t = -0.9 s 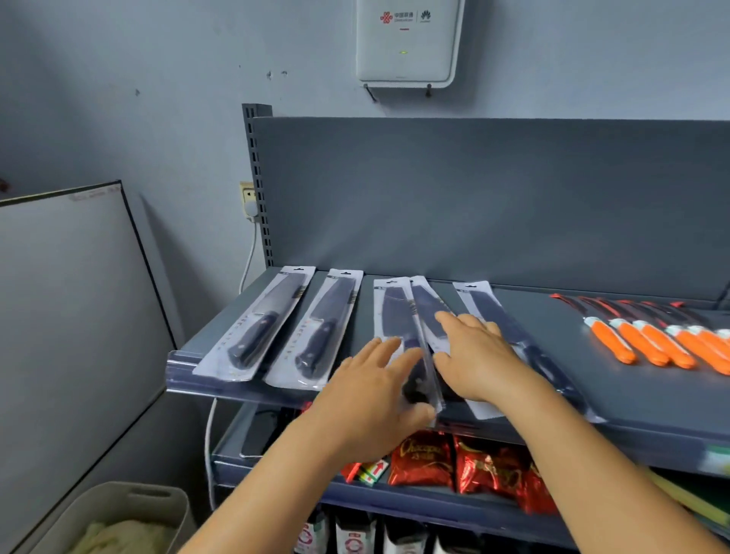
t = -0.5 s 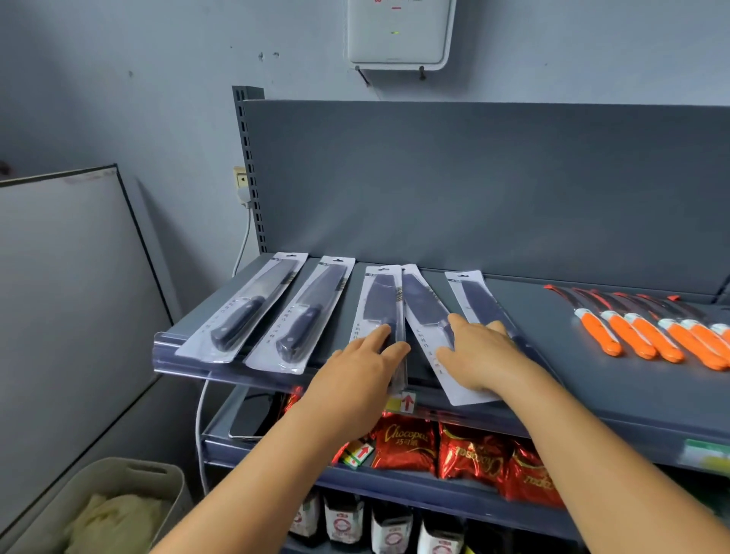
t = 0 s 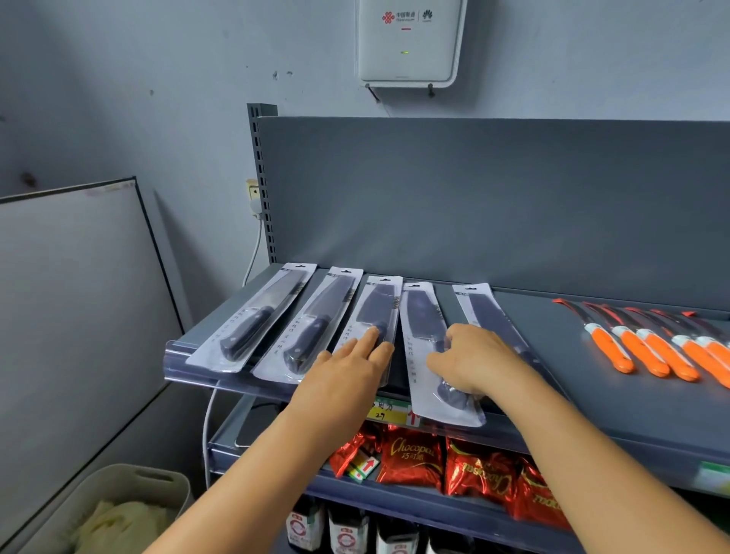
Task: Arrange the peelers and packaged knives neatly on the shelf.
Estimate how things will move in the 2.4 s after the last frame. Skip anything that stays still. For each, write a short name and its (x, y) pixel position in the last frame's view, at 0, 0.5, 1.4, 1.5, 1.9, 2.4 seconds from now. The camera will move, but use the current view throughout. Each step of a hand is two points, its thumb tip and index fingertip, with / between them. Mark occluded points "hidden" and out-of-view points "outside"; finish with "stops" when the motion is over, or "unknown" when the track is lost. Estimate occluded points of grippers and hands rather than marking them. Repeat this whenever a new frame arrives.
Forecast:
packaged dark-handled knife: (502, 337) (502, 337) (511, 352) (508, 353) (493, 348) (492, 348)
left hand: (344, 384)/(389, 329) (386, 398)/(396, 337) (472, 419)/(467, 351) (466, 416)/(463, 353) (458, 413)/(457, 352) (459, 415)/(452, 342)
right hand: (439, 353)/(445, 356) (434, 347)/(439, 348) (519, 373)/(520, 355) (513, 373)/(514, 363) (496, 362)/(502, 363) (488, 356)/(497, 349)

